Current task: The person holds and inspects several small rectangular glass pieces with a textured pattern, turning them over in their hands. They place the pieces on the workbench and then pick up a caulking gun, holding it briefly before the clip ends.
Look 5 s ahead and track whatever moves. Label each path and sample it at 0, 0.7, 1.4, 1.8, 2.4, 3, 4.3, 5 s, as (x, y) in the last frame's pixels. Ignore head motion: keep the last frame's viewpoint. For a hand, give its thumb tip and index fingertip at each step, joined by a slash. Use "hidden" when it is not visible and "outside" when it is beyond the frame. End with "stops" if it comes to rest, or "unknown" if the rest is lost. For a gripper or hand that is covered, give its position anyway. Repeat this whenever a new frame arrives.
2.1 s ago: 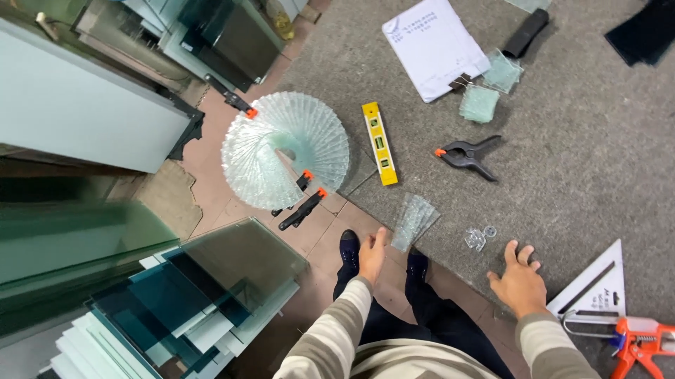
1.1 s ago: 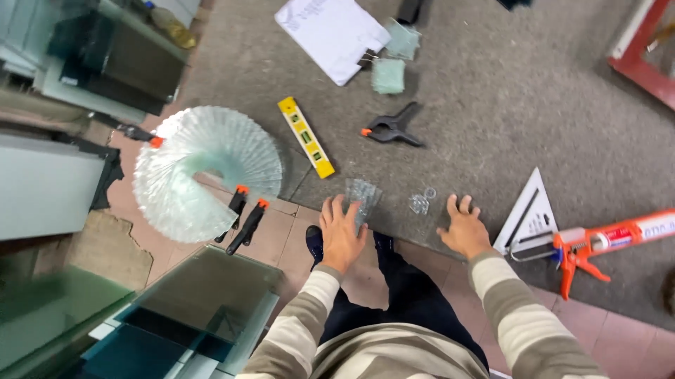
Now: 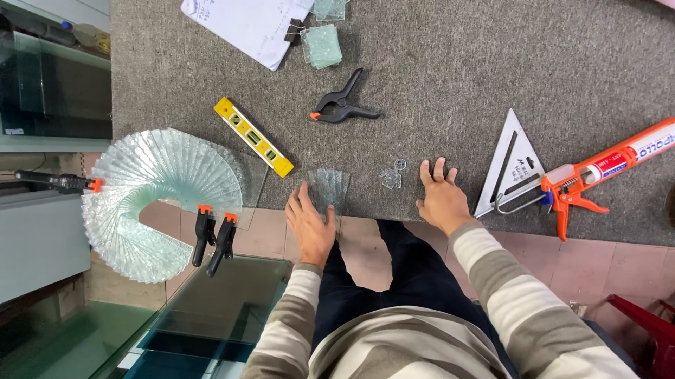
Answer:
left hand: (329, 209)/(305, 184) (317, 206)/(308, 191) (328, 195)/(309, 188) (333, 189)/(307, 184) (339, 191)/(307, 184) (338, 191)/(306, 184) (292, 203)/(289, 215) (311, 226)/(303, 218)
right hand: (419, 202)/(427, 162) (418, 201)/(424, 162) (419, 202)/(424, 162) (419, 203)/(424, 162) (420, 204)/(424, 162) (419, 203)/(423, 161) (420, 205)/(425, 163) (355, 217)/(342, 187)

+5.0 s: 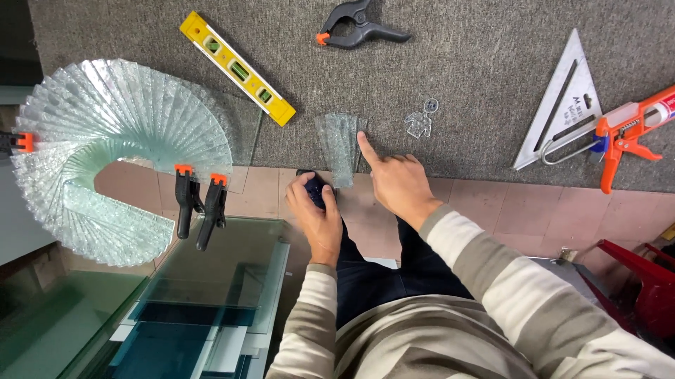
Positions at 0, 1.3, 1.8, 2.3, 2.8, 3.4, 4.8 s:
orange caulking gun: (654, 116) (654, 116) (654, 116) (654, 116) (654, 116) (672, 102) (612, 284)
left hand: (325, 187)/(314, 177) (327, 202)/(318, 187) (327, 206)/(318, 190) (312, 220)/(304, 209) (293, 202)/(290, 196) (271, 176)/(263, 176) unknown
right hand: (377, 174)/(361, 137) (384, 178)/(361, 143) (385, 190)/(358, 159) (539, 200)/(517, 203) (606, 223)/(559, 191) outside (671, 319)/(632, 327)

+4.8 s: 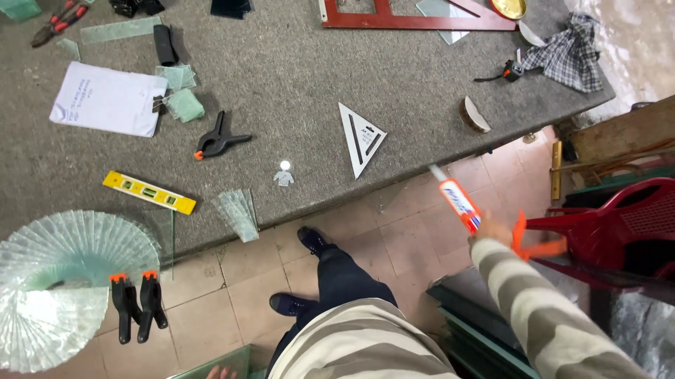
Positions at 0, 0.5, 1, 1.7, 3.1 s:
orange caulking gun: (471, 219) (446, 219) (471, 270) (434, 240) (338, 83)
right hand: (480, 207)/(484, 231) (456, 208)/(438, 214) (504, 274)/(445, 259) (430, 251)/(430, 232) (323, 107)/(331, 94)

